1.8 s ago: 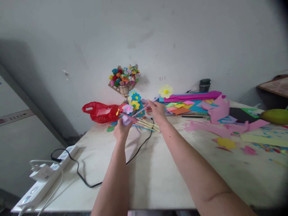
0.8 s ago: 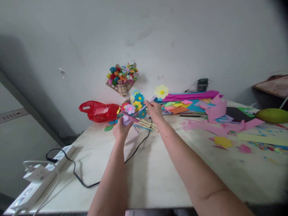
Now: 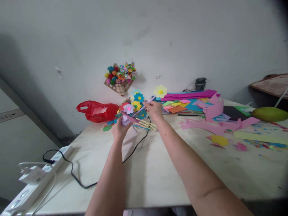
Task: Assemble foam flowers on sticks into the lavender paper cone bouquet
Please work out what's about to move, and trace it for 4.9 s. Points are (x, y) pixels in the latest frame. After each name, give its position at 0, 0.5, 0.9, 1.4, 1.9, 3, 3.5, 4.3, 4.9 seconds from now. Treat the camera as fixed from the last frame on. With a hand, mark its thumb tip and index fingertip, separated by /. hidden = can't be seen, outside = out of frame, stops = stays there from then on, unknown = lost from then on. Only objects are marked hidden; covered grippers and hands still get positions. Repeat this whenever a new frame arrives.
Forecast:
pale yellow foam flower on a stick: (160, 92) (158, 92) (157, 91) (157, 94) (155, 97) (151, 100) (148, 102) stops
right hand: (143, 102)/(145, 108) (142, 102)/(144, 108) (139, 106)/(140, 107) (139, 108)/(140, 109) (140, 107)/(143, 106) (136, 109)/(138, 104) (136, 108)/(138, 102) (137, 108)/(138, 99) (136, 109)/(136, 102)

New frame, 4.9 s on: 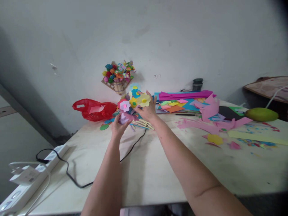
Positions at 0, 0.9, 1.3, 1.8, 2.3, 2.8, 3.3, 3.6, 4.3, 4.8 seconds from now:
lavender paper cone bouquet: (126, 112) (127, 112) (127, 112) (127, 112) (127, 112) (127, 112) (125, 111) (122, 110) (116, 105) (116, 108)
pale yellow foam flower on a stick: (144, 100) (143, 101) (141, 103) (141, 103) (139, 104) (140, 105) (134, 102) (137, 99) (128, 88) (117, 82)
left hand: (131, 120)/(122, 115) (131, 121)/(123, 115) (131, 121)/(123, 114) (131, 120)/(123, 114) (131, 120)/(123, 114) (131, 120)/(123, 114) (128, 119)/(121, 114) (126, 119)/(118, 115) (122, 113)/(110, 110) (122, 110)/(118, 110)
right hand: (134, 108)/(134, 101) (133, 109)/(133, 100) (133, 110)/(133, 100) (133, 110)/(132, 100) (132, 112)/(131, 103) (132, 111)/(132, 101) (135, 108)/(136, 103) (149, 103)/(147, 99) (129, 127)/(127, 123) (125, 133)/(125, 129)

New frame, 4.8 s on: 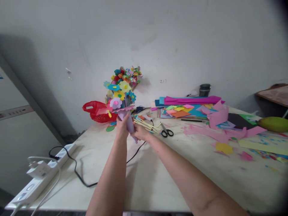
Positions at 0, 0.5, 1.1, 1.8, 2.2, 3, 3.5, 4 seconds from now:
lavender paper cone bouquet: (123, 111) (130, 115) (136, 114) (137, 115) (135, 116) (133, 116) stops
pale yellow foam flower on a stick: (126, 86) (135, 93) (143, 94) (145, 95) (143, 98) (141, 101) (139, 104) (139, 106)
left hand: (129, 113)/(125, 113) (126, 115)/(135, 118) (132, 115)/(138, 120) (136, 117)/(138, 119) (134, 118)/(137, 119) (132, 119)/(134, 119) (130, 120)/(133, 120) (129, 119)/(132, 119)
right hand: (131, 135)/(131, 132) (138, 115)/(139, 119) (141, 111)/(139, 112) (140, 112)/(139, 113) (139, 112)/(138, 114) (136, 115)/(136, 116) (135, 115)/(135, 116) (134, 115)/(135, 118)

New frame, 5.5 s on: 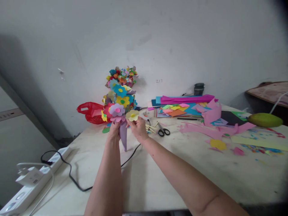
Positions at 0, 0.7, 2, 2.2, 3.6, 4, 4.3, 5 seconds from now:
pale yellow foam flower on a stick: (132, 115) (125, 108) (110, 105) (112, 105) (94, 113) (104, 105) (104, 106) (98, 109)
left hand: (120, 120)/(121, 118) (120, 119)/(119, 117) (113, 118)/(125, 120) (114, 119)/(123, 119) (126, 119)/(120, 115) (129, 121)/(123, 116) (128, 120)/(123, 116) (124, 117)/(120, 115)
right hand: (126, 118)/(128, 124) (134, 116)/(135, 111) (128, 136)/(127, 135) (126, 143)/(125, 138) (154, 107)/(150, 111) (132, 113)/(132, 120) (134, 117)/(133, 122) (135, 116)/(134, 121)

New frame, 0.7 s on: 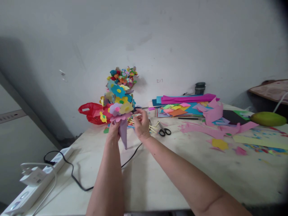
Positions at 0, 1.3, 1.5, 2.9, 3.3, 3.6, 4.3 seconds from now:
pale yellow foam flower on a stick: (126, 108) (111, 106) (112, 105) (95, 113) (105, 106) (105, 106) (99, 110)
left hand: (120, 120)/(120, 117) (114, 119)/(125, 120) (114, 119)/(124, 119) (126, 119)/(121, 115) (129, 121)/(124, 116) (128, 120)/(124, 116) (125, 117)/(121, 115)
right hand: (134, 116)/(135, 111) (129, 137)/(127, 135) (126, 143)/(126, 138) (154, 107)/(150, 111) (132, 113)/(132, 120) (134, 117)/(134, 122) (136, 116)/(135, 121)

